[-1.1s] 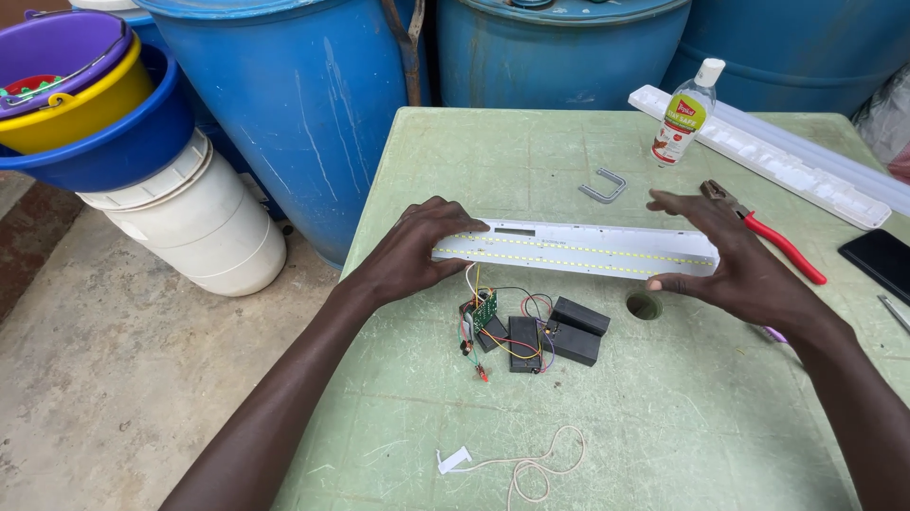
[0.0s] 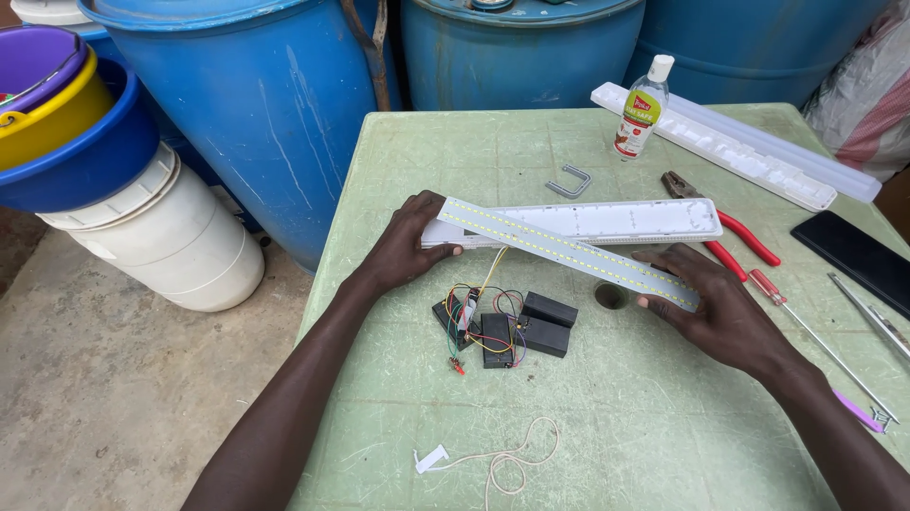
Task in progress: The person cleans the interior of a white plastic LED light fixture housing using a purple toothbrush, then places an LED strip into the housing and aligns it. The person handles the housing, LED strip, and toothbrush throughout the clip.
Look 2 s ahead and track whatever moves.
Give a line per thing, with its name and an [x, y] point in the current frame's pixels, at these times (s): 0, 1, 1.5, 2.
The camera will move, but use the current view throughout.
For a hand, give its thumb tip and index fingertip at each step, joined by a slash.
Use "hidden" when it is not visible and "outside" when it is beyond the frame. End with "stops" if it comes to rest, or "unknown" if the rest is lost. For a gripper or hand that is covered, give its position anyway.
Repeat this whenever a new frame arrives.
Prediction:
white plastic light housing: [576, 221] [522, 192] [505, 189] [512, 210]
LED strip board: [569, 253] [567, 262] [554, 251] [456, 273]
left hand: [462, 248]/[466, 210] [414, 232]/[407, 187] [399, 233]/[391, 190] [401, 246]/[396, 197]
right hand: [638, 301]/[630, 255] [645, 305]/[626, 273] [645, 304]/[621, 261] [509, 292]/[495, 247]

